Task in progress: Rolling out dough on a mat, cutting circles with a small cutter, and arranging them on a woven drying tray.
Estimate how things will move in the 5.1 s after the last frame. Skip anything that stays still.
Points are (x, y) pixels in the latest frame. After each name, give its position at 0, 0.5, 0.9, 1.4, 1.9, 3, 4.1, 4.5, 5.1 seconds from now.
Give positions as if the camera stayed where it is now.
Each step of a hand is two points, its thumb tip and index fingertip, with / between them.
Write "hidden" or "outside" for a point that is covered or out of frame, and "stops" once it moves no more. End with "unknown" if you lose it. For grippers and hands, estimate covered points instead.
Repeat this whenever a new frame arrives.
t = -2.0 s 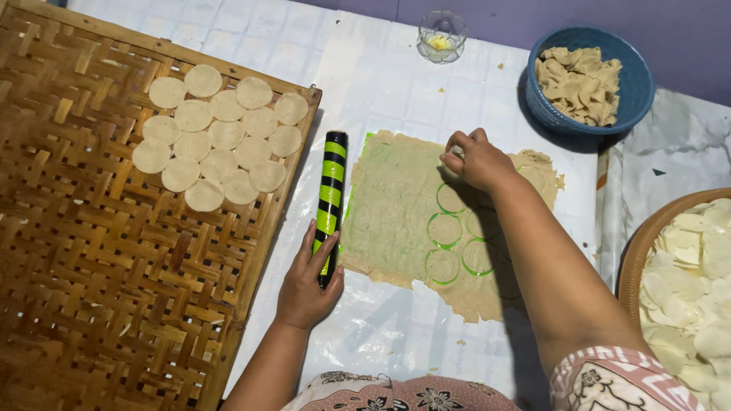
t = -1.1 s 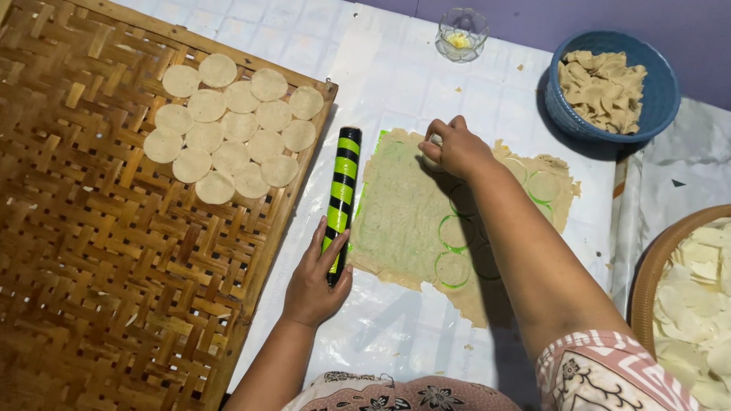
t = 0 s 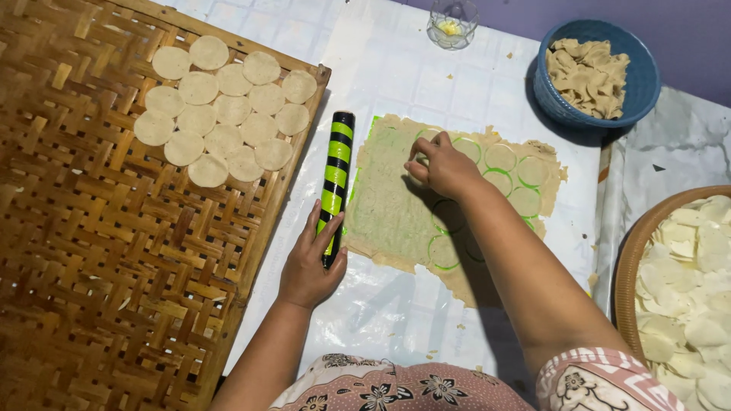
small clear plastic round cutter: (419, 169) (419, 170) (414, 200) (411, 200) (415, 224) (383, 237) (372, 232) (373, 200) (371, 199)
right hand: (408, 166)/(415, 159) (409, 164)/(417, 158) (404, 192)/(410, 183) (399, 200)/(404, 192) (405, 216)/(410, 203) (373, 238)/(377, 223) (359, 223)/(365, 213) (361, 202)/(367, 190) (363, 200)/(365, 189)

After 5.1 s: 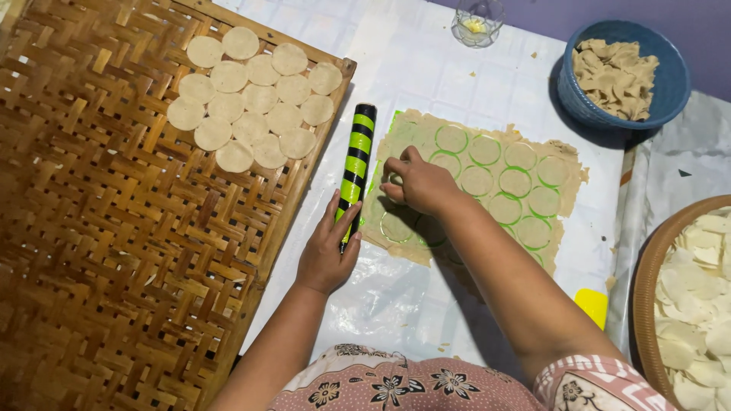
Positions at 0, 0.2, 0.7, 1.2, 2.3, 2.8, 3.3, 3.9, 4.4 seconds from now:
small clear plastic round cutter: (394, 187) (396, 188) (410, 154) (406, 155) (418, 118) (444, 100) (489, 90) stops
bunch of dough trimmings: hidden hidden hidden hidden hidden hidden (457, 113) (541, 124) (523, 125)
right hand: (387, 187)/(389, 177) (387, 191)/(391, 181) (398, 152)/(403, 143) (396, 155)/(400, 147) (408, 112)/(416, 108) (437, 87)/(444, 81) (448, 114)/(443, 103) (573, 114)/(572, 111) (513, 135)/(523, 131)

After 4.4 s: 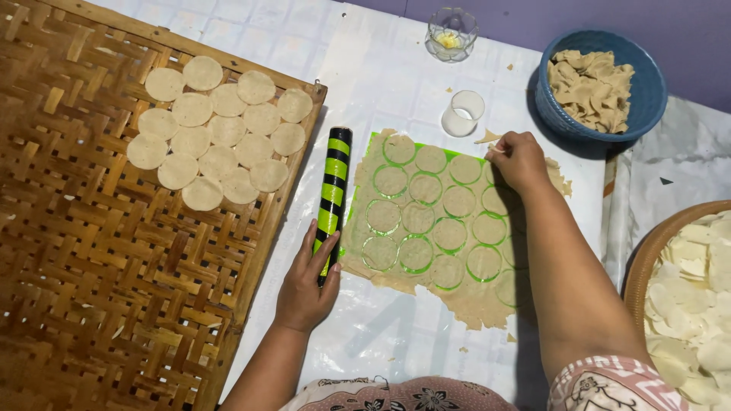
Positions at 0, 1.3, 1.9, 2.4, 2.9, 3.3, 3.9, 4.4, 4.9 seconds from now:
bunch of dough trimmings: (498, 146) (547, 227) (534, 256) (533, 307) (502, 331) (491, 310) (446, 308) (412, 290) (396, 284)
right hand: (489, 156)/(499, 152) (555, 238)/(571, 211) (547, 268)/(555, 243) (542, 329)/(553, 304) (507, 349)/(514, 333) (486, 321)/(507, 311) (446, 336)/(466, 312) (412, 305)/(431, 286) (402, 303)/(411, 283)

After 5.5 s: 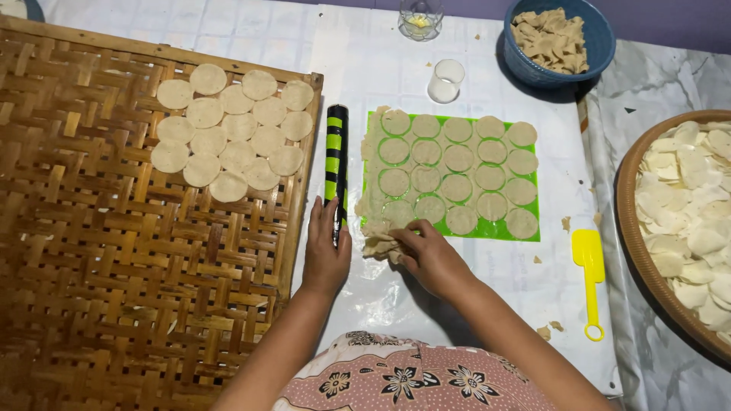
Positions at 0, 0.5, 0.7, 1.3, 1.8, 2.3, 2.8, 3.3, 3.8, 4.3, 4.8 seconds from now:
bunch of dough trimmings: (383, 243) (368, 168) (357, 186) (362, 140) (380, 66) (427, 61) (565, 179) stops
yellow plastic spatula: (589, 274) (589, 274) (589, 274) (589, 274) (589, 274) (589, 274) (591, 266) (592, 259) (605, 230) stops
left hand: (344, 227)/(337, 196) (342, 226)/(324, 198) (343, 225)/(325, 198) (342, 220)/(327, 194) (345, 219)/(325, 189) (344, 219)/(334, 191) (345, 219)/(336, 193) (352, 219)/(350, 195) (370, 230)/(355, 200) (369, 243)/(344, 212) (366, 239)/(344, 209)
right hand: (404, 259)/(392, 237) (374, 179)/(376, 157) (372, 216)/(364, 183) (370, 169)/(368, 131) (388, 84)/(393, 64) (443, 85)/(444, 69) (559, 199)/(582, 183) (578, 295)/(591, 273) (533, 180)/(533, 178) (505, 143)/(505, 148) (500, 117)/(489, 117)

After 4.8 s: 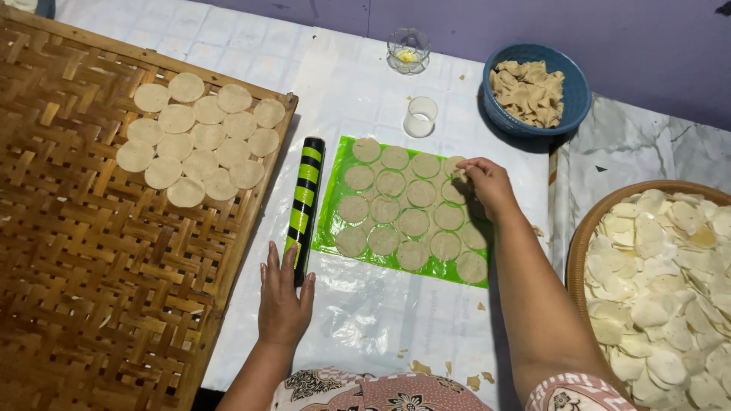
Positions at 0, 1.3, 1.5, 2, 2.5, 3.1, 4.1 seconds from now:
right hand: (469, 168)/(459, 167) (439, 187)/(445, 185) (441, 215)/(446, 206) (435, 249)/(440, 236) (448, 286)/(455, 289) (468, 221)/(476, 224) (462, 231)/(466, 229)

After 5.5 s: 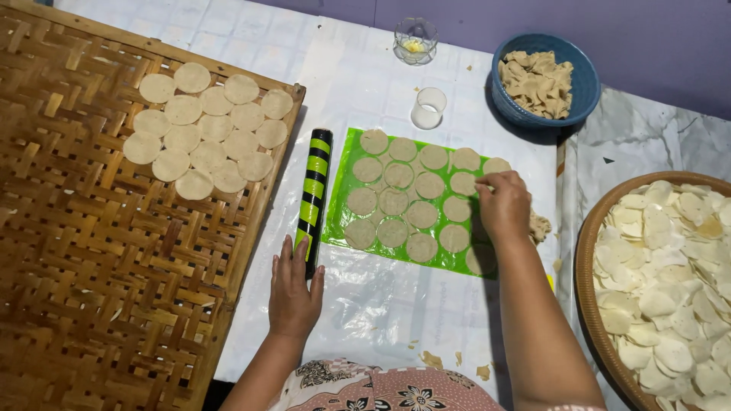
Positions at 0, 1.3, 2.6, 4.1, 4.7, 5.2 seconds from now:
right hand: (478, 189)/(479, 184) (418, 179)/(421, 181) (414, 223)/(414, 221) (400, 206)/(404, 203) (422, 214)/(421, 205) (417, 232)/(419, 228)

